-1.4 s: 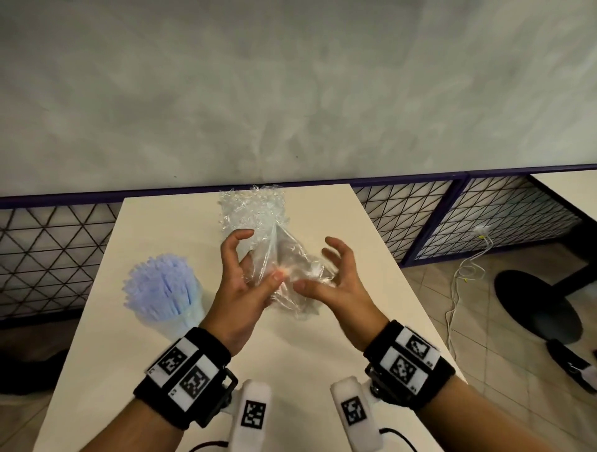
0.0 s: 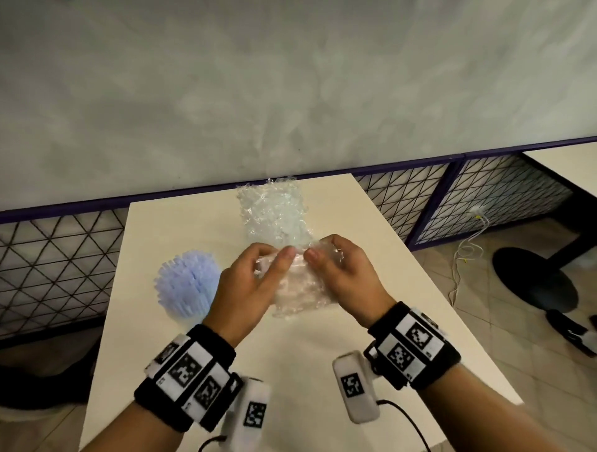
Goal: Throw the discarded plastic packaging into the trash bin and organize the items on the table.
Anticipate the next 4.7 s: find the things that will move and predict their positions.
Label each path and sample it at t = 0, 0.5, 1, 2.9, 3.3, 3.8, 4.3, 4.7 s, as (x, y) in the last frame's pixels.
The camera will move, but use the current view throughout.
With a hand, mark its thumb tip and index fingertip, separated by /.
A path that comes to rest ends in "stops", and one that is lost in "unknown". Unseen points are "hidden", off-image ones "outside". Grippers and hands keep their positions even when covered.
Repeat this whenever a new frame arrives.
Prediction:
clear plastic packaging: (298, 280) (368, 297) hidden hidden hidden hidden hidden hidden
cup of lavender straws: (190, 288) (190, 288) (190, 288) (190, 288) (190, 288) (200, 291) (234, 256) (263, 210)
translucent box of clear wrapped straws: (273, 222) (273, 222) (273, 222) (273, 222) (273, 222) (283, 237) (312, 219) (318, 188)
left hand: (296, 251)/(287, 261) (374, 306)/(363, 268) unknown
right hand: (306, 250)/(311, 257) (391, 302)/(379, 284) unknown

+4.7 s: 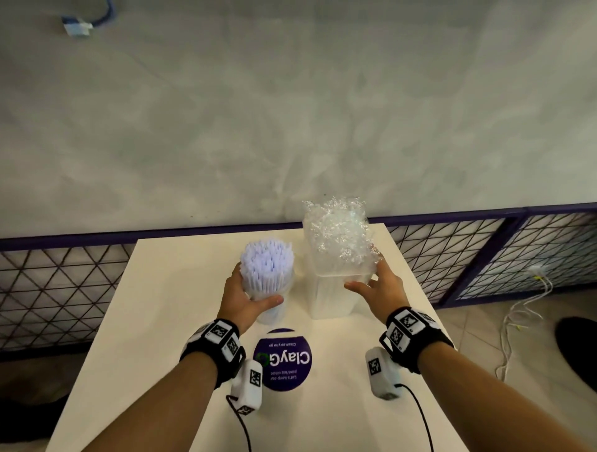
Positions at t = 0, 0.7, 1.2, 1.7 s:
cup of lavender straws: (269, 278) (275, 257) stops
translucent box of clear wrapped straws: (338, 258) (331, 245) stops
left hand: (284, 300)/(255, 264) (284, 275)/(259, 243) (285, 275)/(261, 242) (278, 286)/(238, 249)
right hand: (346, 283)/(364, 254) (338, 266)/(356, 235) (338, 264)/(355, 233) (336, 273)/(366, 231)

